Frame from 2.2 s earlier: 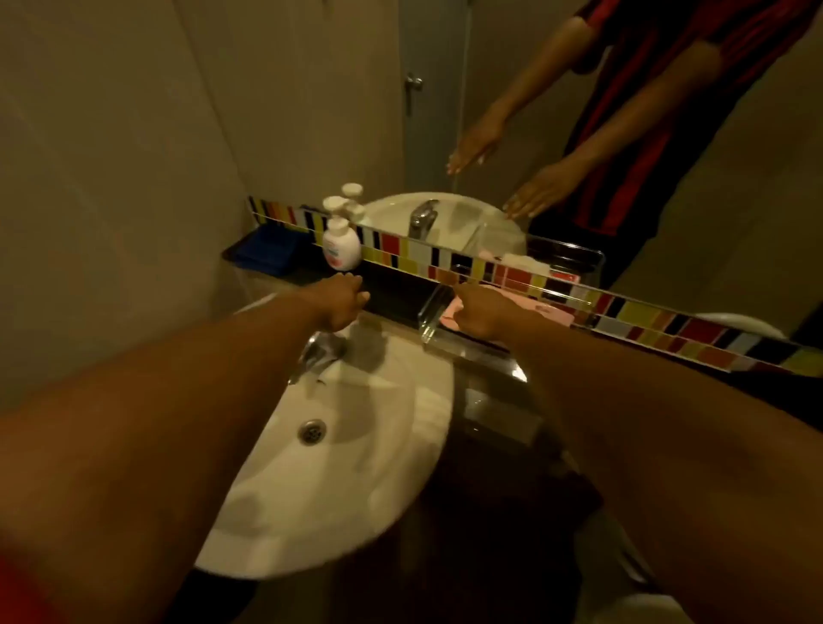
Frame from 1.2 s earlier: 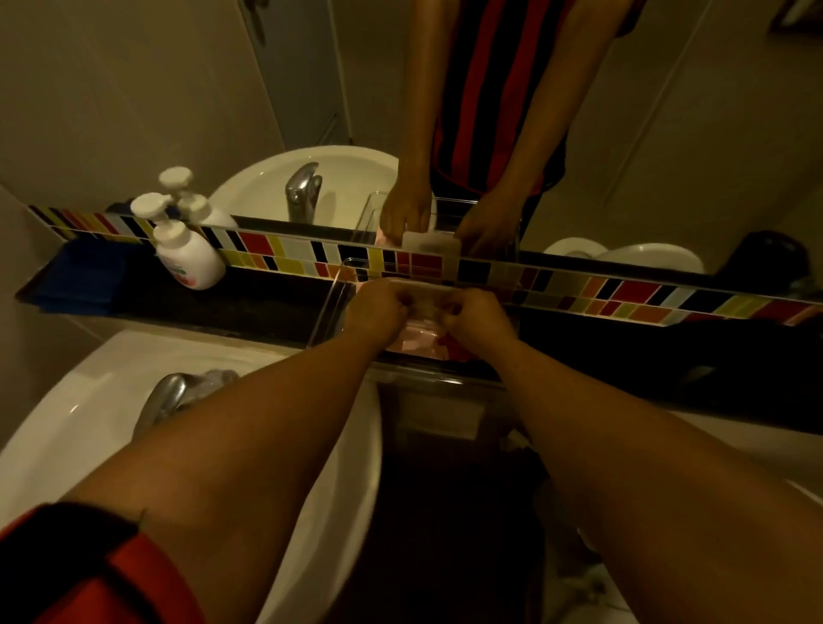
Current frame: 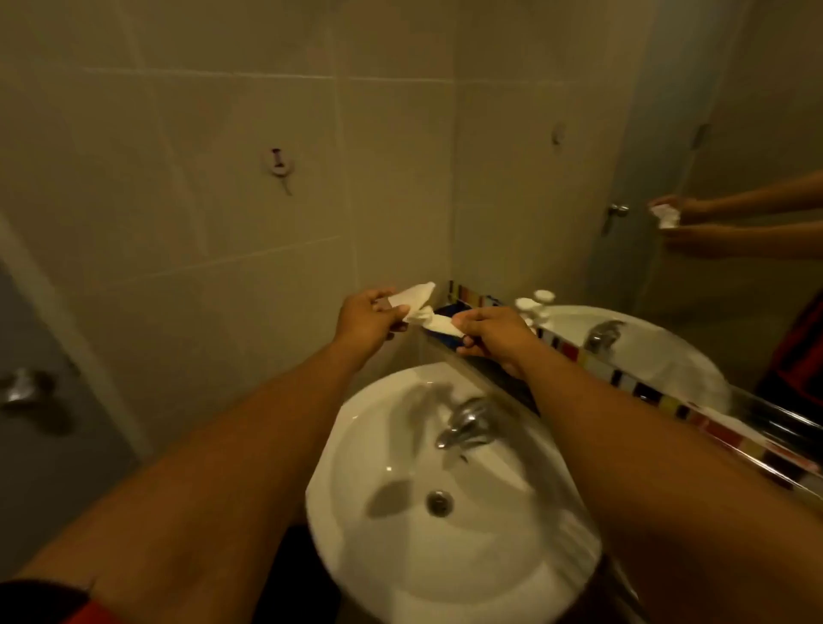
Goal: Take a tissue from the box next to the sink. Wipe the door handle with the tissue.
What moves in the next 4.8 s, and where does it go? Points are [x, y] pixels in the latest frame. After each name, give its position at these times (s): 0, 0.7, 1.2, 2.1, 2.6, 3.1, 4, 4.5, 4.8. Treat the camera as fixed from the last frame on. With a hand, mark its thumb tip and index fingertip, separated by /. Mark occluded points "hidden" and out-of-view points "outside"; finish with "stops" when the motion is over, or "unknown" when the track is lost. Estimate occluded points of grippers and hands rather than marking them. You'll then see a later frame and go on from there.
white tissue: [423, 311] [75, 424] outside [27, 402] [13, 404] [23, 397] [29, 404] [14, 400] outside
left hand: [405, 312]/[394, 296] [35, 449]/[36, 401] outside outside outside outside outside outside outside
right hand: [456, 325]/[452, 326] [151, 424]/[139, 411] [54, 436]/[50, 441] [49, 400]/[55, 405] [44, 375]/[42, 378] [46, 361]/[45, 362] [62, 378]/[73, 372] [18, 388]/[44, 379] outside/[21, 375]

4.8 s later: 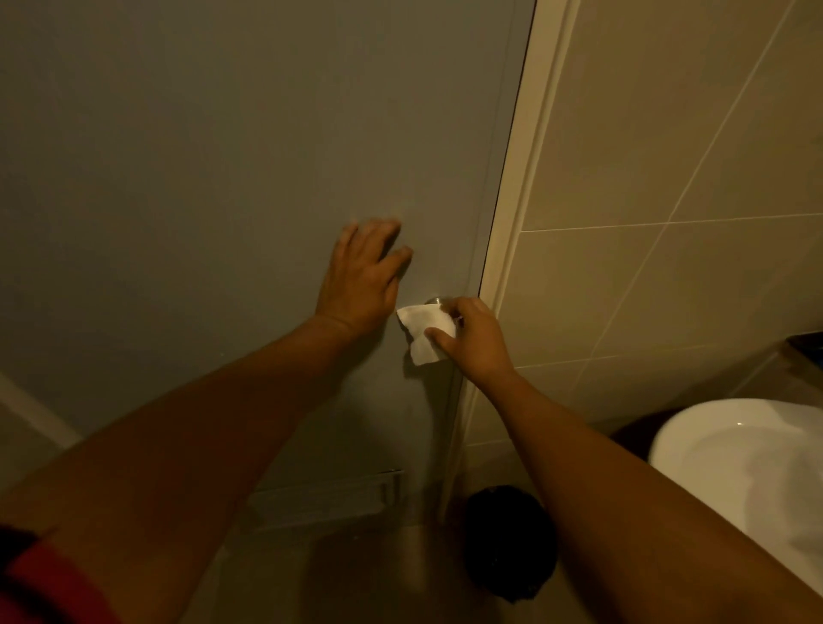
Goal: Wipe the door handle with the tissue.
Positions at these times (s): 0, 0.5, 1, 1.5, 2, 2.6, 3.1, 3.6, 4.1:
white tissue: [423, 331] [426, 315] [432, 313] [425, 324] [450, 315] [427, 318] [424, 324] [438, 315] [429, 334]
left hand: [397, 270]/[403, 248] [403, 252]/[422, 209] [403, 251]/[424, 208] [404, 252]/[425, 211] [403, 252]/[425, 212] [404, 251]/[426, 211] [405, 252]/[425, 211] [401, 252]/[421, 212] [404, 318]/[409, 273]
right hand: [429, 328]/[443, 308] [426, 317]/[446, 303] [436, 314]/[441, 309] [428, 320]/[438, 308] [454, 310]/[442, 310] [429, 317]/[445, 309] [427, 325]/[443, 307] [432, 315]/[443, 310] [434, 364]/[438, 310]

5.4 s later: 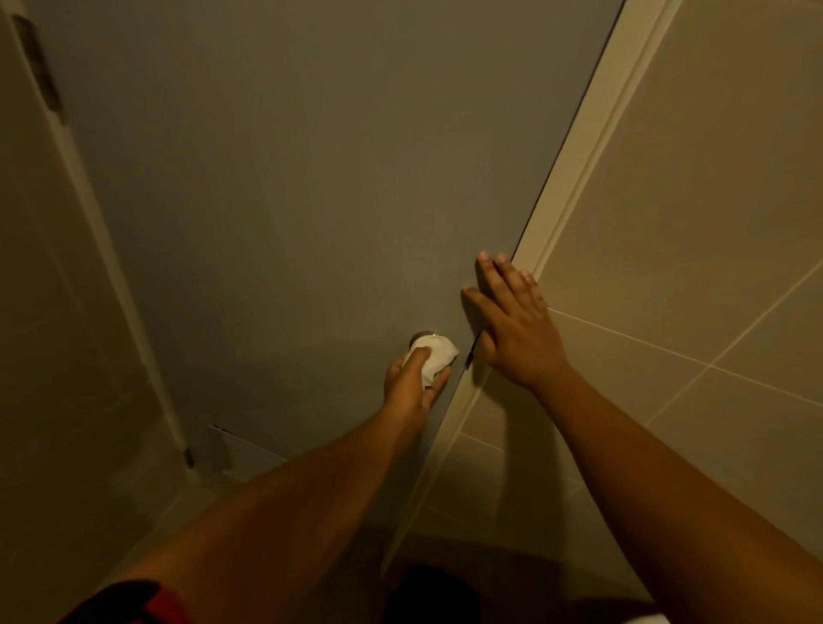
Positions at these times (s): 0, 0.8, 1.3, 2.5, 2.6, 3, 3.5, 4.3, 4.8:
white tissue: [435, 355] [432, 353] [432, 349] [415, 365] [417, 365] [413, 361] [421, 359] [414, 391] [445, 513]
left hand: [431, 349]/[424, 350] [441, 354]/[438, 343] [439, 373]/[440, 345] [408, 372]/[419, 351] [411, 378]/[423, 349] [411, 382]/[408, 366] [405, 374]/[409, 346] [399, 405]/[395, 406] [437, 508]/[429, 492]
right hand: [488, 326]/[472, 284] [489, 324]/[466, 277] [486, 328]/[464, 279] [419, 375]/[431, 353] [417, 374]/[431, 355] [414, 370]/[421, 351] [420, 376]/[432, 361] [429, 400]/[428, 407] [475, 545]/[476, 554]

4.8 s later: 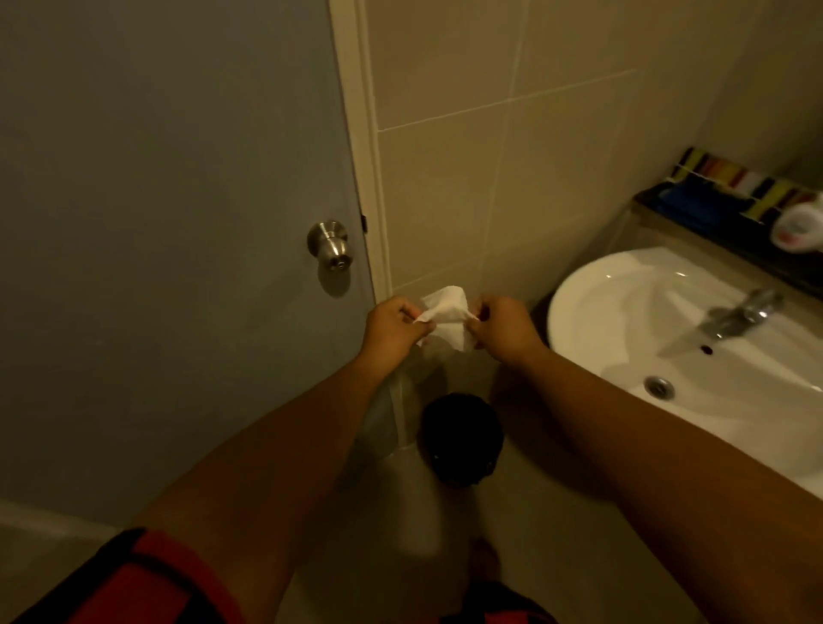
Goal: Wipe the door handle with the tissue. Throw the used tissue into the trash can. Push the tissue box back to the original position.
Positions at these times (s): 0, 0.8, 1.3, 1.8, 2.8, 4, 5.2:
white tissue: [445, 316] [493, 345] [476, 391] [470, 406] [470, 438] hidden hidden
left hand: [431, 329]/[420, 324] [476, 335]/[471, 336] [459, 378]/[457, 382] [456, 406]/[452, 404] [524, 275]/[519, 269] outside outside
right hand: [470, 323]/[474, 327] [514, 347]/[515, 347] [492, 388]/[492, 393] [486, 405]/[490, 400] [624, 309]/[624, 280] outside outside

